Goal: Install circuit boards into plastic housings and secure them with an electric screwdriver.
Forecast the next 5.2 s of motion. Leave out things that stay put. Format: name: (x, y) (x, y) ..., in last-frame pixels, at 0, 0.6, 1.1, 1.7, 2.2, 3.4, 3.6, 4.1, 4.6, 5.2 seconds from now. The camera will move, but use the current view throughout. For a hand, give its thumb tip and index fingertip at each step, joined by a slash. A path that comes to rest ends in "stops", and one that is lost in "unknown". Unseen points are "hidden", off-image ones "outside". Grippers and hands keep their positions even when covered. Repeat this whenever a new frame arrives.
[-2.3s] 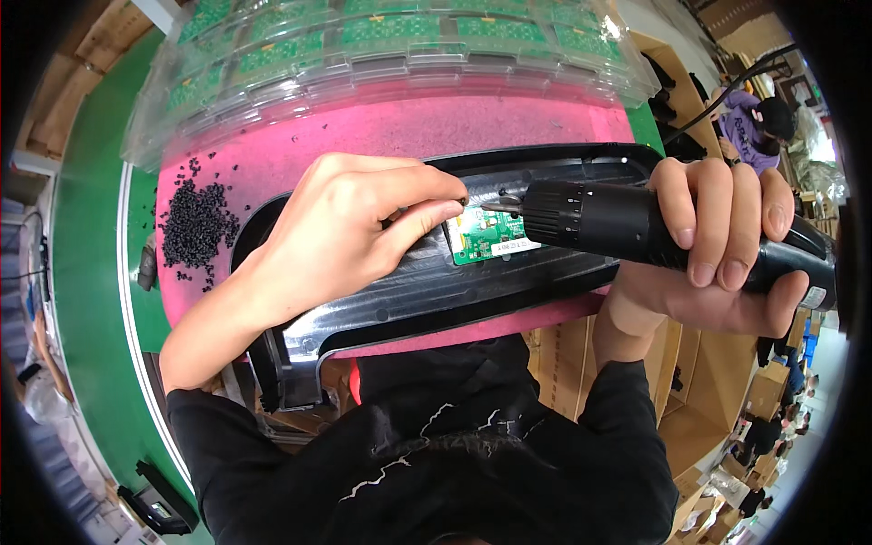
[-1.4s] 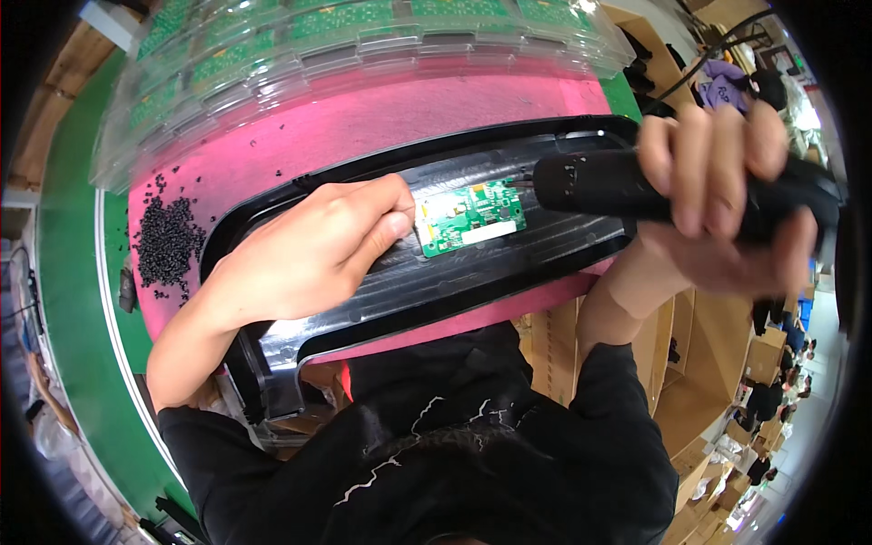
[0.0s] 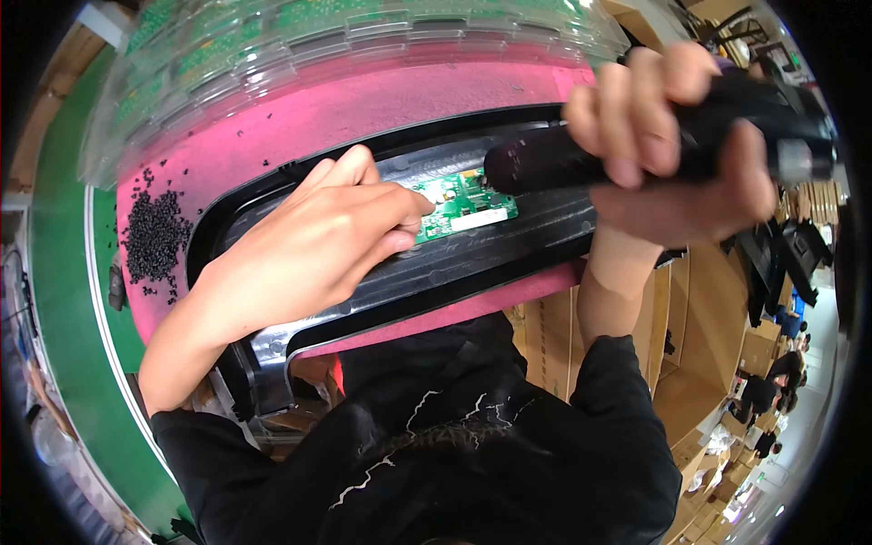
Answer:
black electric screwdriver: (640, 147) (612, 190) (666, 128) (668, 165) (617, 162) (585, 169) (584, 163) (568, 166) (548, 161) (587, 186)
left hand: (393, 246)/(402, 227) (405, 235)/(407, 201) (384, 240)/(399, 178) (386, 248)/(400, 184) (357, 209)/(420, 171) (404, 194)/(406, 178) (371, 160)/(379, 151) (377, 149)/(373, 151) (388, 185)/(372, 176) (411, 230)/(394, 209)
right hand: (760, 172)/(686, 92) (794, 236)/(757, 154) (746, 156)/(649, 85) (684, 300)/(616, 182) (790, 161)/(737, 98) (766, 188)/(717, 116) (750, 189)/(688, 105) (674, 221)/(601, 107) (660, 178)/(571, 76) (779, 252)/(730, 148)

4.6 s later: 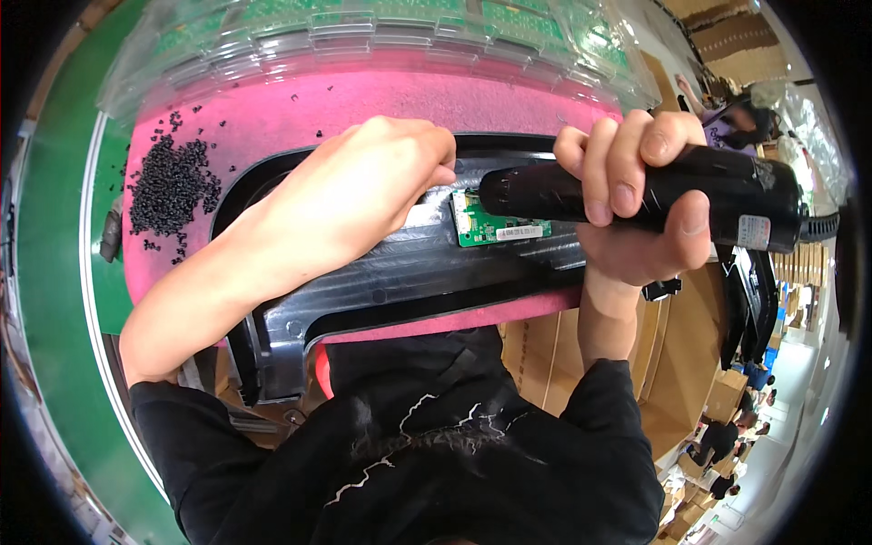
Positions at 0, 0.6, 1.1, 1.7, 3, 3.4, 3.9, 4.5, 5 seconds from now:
black electric screwdriver: (634, 193) (644, 218) (651, 201) (642, 149) (645, 231) (654, 222) (646, 205) (602, 137) (611, 123)
black plastic housing: (443, 248) (443, 248) (443, 248) (443, 248) (443, 248) (443, 248) (443, 248) (443, 256) outside
green circuit board: (499, 222) (499, 222) (499, 222) (499, 222) (499, 222) (499, 222) (499, 222) (512, 244) (120, 178)
black plastic housing: hidden hidden hidden hidden hidden hidden hidden (789, 338) (764, 292)
left hand: (443, 182)/(428, 171) (460, 229)/(444, 206) (428, 224)/(407, 201) (435, 213)/(402, 202) (460, 261)/(460, 213) (425, 250)/(465, 182) (447, 227)/(467, 176) (330, 201)/(317, 179) (88, 343)/(60, 329)
right hand: (709, 222)/(660, 136) (773, 283)/(751, 209) (733, 259)/(692, 168) (640, 141)/(577, 99) (770, 302)/(731, 207) (720, 271)/(635, 164) (606, 281)/(553, 173) (670, 82)/(628, 80) (783, 240)/(790, 236)

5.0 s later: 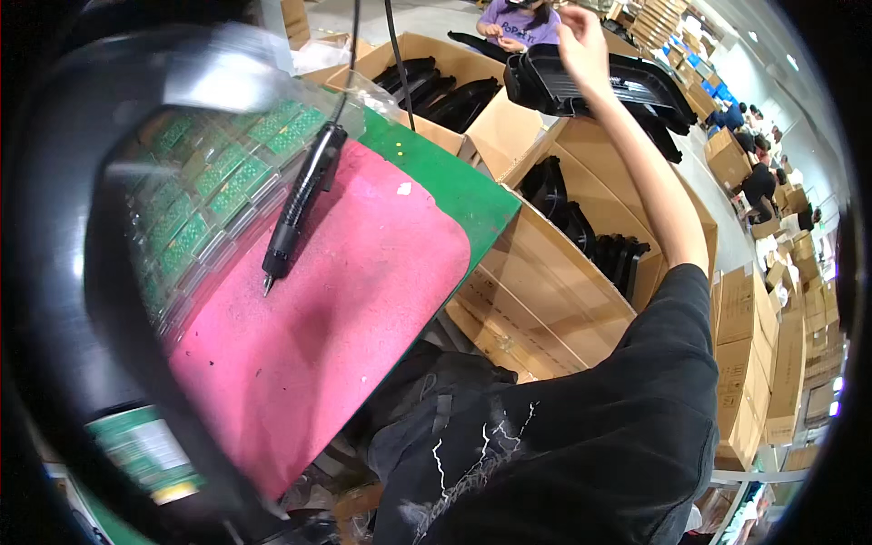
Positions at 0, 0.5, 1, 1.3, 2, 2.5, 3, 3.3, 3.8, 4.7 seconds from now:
black plastic housing: (89, 300) outside hidden hidden hidden hidden hidden hidden hidden hidden
green circuit board: (144, 454) outside outside hidden hidden hidden hidden hidden hidden hidden
black plastic housing: (599, 82) (590, 82) outside (365, 101) (279, 377) (314, 364) (348, 348) stops
green circuit board: hidden hidden hidden hidden hidden (107, 207) (127, 317) (211, 289) (335, 311) (306, 319)
left hand: (187, 544)/outside outside unknown
right hand: (566, 27)/(568, 16) (614, 104)/(615, 84) (625, 42)/(630, 29) (496, 154)/(484, 139) (185, 285)/(176, 272) (114, 228)/(90, 197) (128, 314)/(98, 216) (265, 260)/(215, 175) (387, 296)/(347, 261) (387, 282)/(334, 231)

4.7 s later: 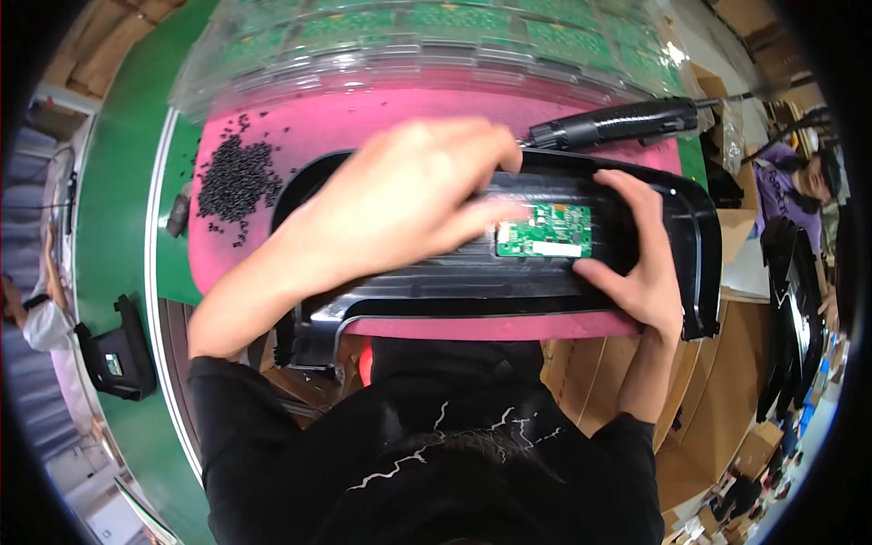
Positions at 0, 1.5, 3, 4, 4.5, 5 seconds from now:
black electric screwdriver: (613, 124) (664, 191) (664, 135) (571, 156) (569, 156) (592, 137)
left hand: (499, 207)/(499, 158) (469, 184)/(463, 159) (460, 216)/(450, 205) (468, 194)/(464, 179) (464, 182)/(461, 164) (479, 146)/(465, 138)

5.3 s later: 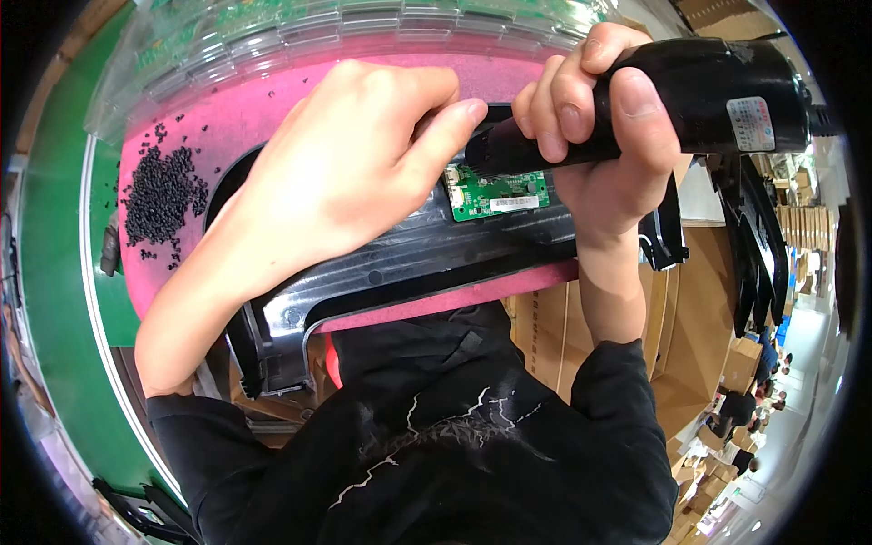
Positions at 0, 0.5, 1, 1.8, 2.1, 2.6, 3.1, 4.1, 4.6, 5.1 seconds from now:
black electric screwdriver: (640, 109) (628, 78) (676, 203) (645, 203) (621, 140) (642, 183) (697, 237) (703, 156) (708, 151) (611, 69)
green circuit board: (497, 192) (497, 192) (497, 192) (497, 192) (497, 192) (497, 192) (497, 192) (497, 192) (497, 192) (492, 211)
left hand: (462, 121)/(418, 125) (439, 154)/(437, 140) (479, 184)/(478, 166) (429, 176)/(441, 164) (452, 162)/(436, 153) (435, 212)/(433, 186) (474, 207)/(472, 186) (431, 209)/(451, 163) (418, 133)/(431, 101) (297, 211)/(279, 198)
right hand: (643, 89)/(592, 54) (569, 58)/(534, 48) (818, 301)/(810, 206) (689, 216)/(625, 138) (601, 163)/(556, 112) (581, 226)/(553, 153) (808, 348)/(809, 246) (689, 157)/(657, 126) (683, 150)/(649, 134) (666, 68)/(647, 64)

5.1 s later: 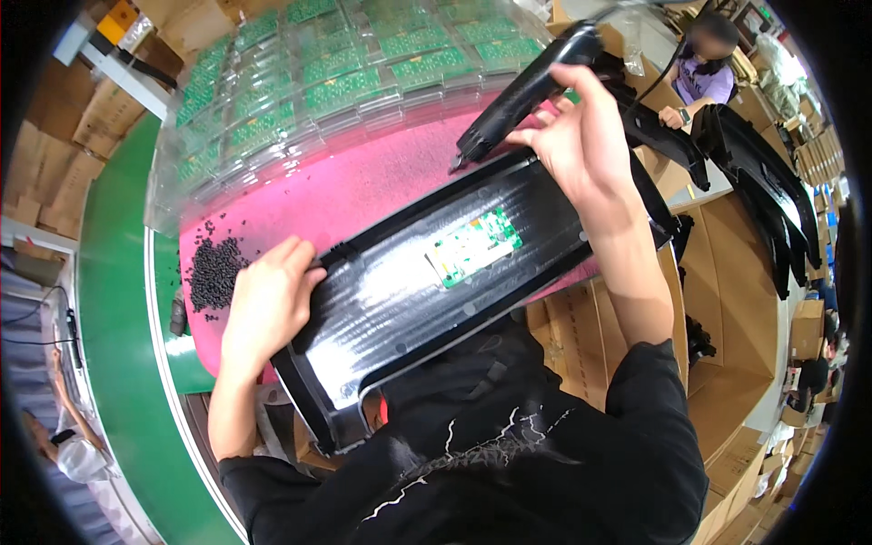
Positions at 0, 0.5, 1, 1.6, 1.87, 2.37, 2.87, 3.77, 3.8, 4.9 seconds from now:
black electric screwdriver: (525, 93) (520, 115) stops
black plastic housing: (443, 279) (292, 182) (112, 367) (123, 381) (118, 408) (118, 408) (118, 408) (118, 408) (118, 408) hidden
green circuit board: (473, 247) (245, 227) (179, 305) (128, 393) (115, 425) (115, 425) (115, 425) (115, 425) (115, 425) hidden
black plastic housing: (763, 170) (751, 161) (761, 177) (777, 149) (665, 87) (461, 262) (485, 269) (467, 288) stops
green circuit board: hidden hidden hidden hidden hidden hidden outside (363, 149) (375, 157) (482, 233)
left hand: (317, 272)/(303, 264) (147, 381)/(134, 371) (134, 431)/(132, 417) (102, 381)/(94, 388) (147, 257)/(134, 227) (347, 219)/(330, 207) (367, 222)/(352, 210) (364, 228)/(370, 154) (370, 231)/(381, 158) (434, 274)/(435, 220)
right hand: (561, 68)/(548, 72) (737, 135)/(757, 118) (753, 204)/(765, 186) (777, 175)/(783, 163) (692, 186)/(684, 161) (406, 171)/(408, 150) outside (312, 141)/(271, 91) (322, 159)/(279, 99) (533, 249)/(521, 197)

